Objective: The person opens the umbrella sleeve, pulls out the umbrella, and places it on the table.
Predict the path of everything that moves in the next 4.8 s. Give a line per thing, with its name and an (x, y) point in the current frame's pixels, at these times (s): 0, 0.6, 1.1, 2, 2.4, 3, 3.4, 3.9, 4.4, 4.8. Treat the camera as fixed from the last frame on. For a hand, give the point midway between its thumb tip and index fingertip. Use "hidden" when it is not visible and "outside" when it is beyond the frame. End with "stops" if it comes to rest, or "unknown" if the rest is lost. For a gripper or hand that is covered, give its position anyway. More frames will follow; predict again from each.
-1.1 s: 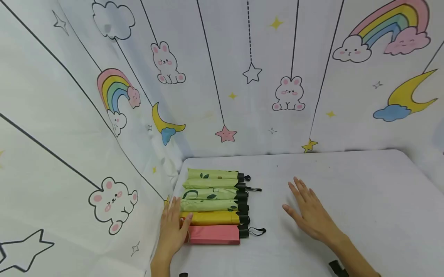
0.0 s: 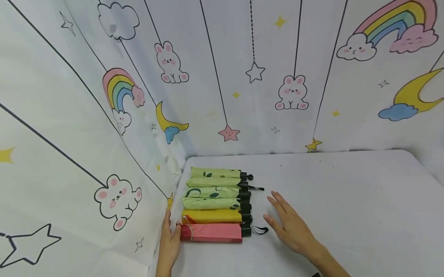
black and red folded umbrella: (246, 230) (246, 230) (246, 230) (247, 232) (246, 232) (244, 235) (242, 238) stops
left hand: (173, 217) (174, 223) (173, 226) (173, 230) (173, 231) (170, 232) (168, 233) (166, 230) stops
right hand: (268, 207) (257, 220) (250, 228) (248, 233) (249, 234) (245, 238) (242, 237) (243, 238) (245, 237) (247, 237)

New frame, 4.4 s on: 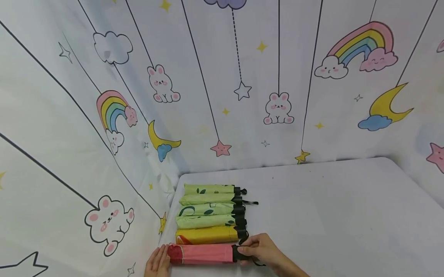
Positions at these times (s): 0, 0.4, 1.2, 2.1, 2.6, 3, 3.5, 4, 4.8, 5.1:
black and red folded umbrella: (237, 253) (238, 253) (243, 250) (247, 250) (249, 249) (251, 249) (253, 248) (255, 248) (258, 247) (261, 247)
right hand: (241, 251) (243, 251) (252, 248) (260, 246) (265, 246) (269, 245) (273, 244) (279, 243) (288, 242) (291, 242)

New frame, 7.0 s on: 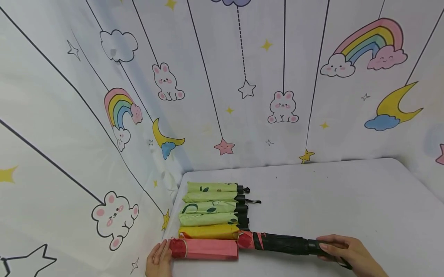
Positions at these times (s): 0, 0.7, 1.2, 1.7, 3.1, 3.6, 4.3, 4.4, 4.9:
black and red folded umbrella: (282, 244) (291, 250) (292, 259) hidden (290, 271) stops
left hand: (163, 249) (163, 249) (164, 248) (165, 248) (164, 235) (166, 231) (170, 229) (170, 228) (171, 225)
right hand: (322, 244) (334, 250) (335, 254) unknown

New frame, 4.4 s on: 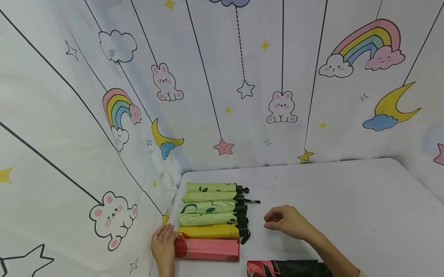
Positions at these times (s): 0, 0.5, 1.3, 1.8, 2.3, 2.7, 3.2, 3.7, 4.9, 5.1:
black and yellow folded umbrella: (243, 232) (243, 232) (242, 232) (242, 233) (242, 233) (241, 230) (237, 227) stops
right hand: (266, 225) (255, 227) (247, 230) (247, 236) (244, 233) (244, 230) (241, 226) (236, 226) (241, 225) (242, 224)

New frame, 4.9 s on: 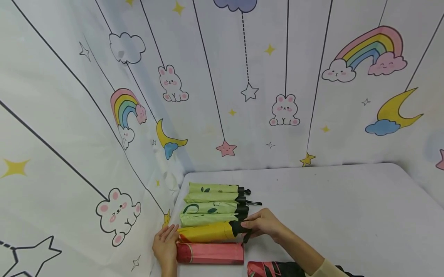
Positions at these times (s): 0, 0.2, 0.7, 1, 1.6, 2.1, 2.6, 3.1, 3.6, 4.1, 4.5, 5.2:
black and yellow folded umbrella: (239, 228) (239, 227) (241, 226) (242, 226) (244, 227) (247, 226) (248, 227) (250, 227) (252, 227) (253, 227) stops
right hand: (243, 225) (244, 224) (248, 223) (250, 223) (254, 222) (260, 222) (262, 223) (266, 223) (271, 222) (273, 221) (276, 222) (282, 222)

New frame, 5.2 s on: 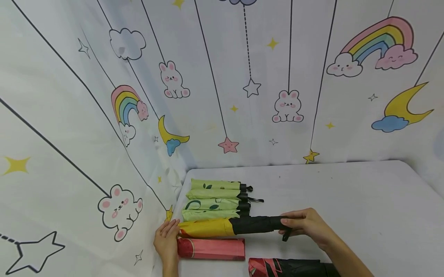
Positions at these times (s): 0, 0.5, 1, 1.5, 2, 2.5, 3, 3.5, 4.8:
black and yellow folded umbrella: (257, 225) (259, 225) (262, 225) (267, 227) (274, 230) (282, 233) (291, 242) (293, 247) (294, 251)
left hand: (173, 223) (173, 223) (172, 223) (172, 224) (172, 224) (172, 224) (172, 225) (172, 224) (173, 214)
right hand: (283, 220) (288, 221) (294, 221) (302, 223) (313, 227) (322, 231) (331, 238) (330, 242) (294, 219)

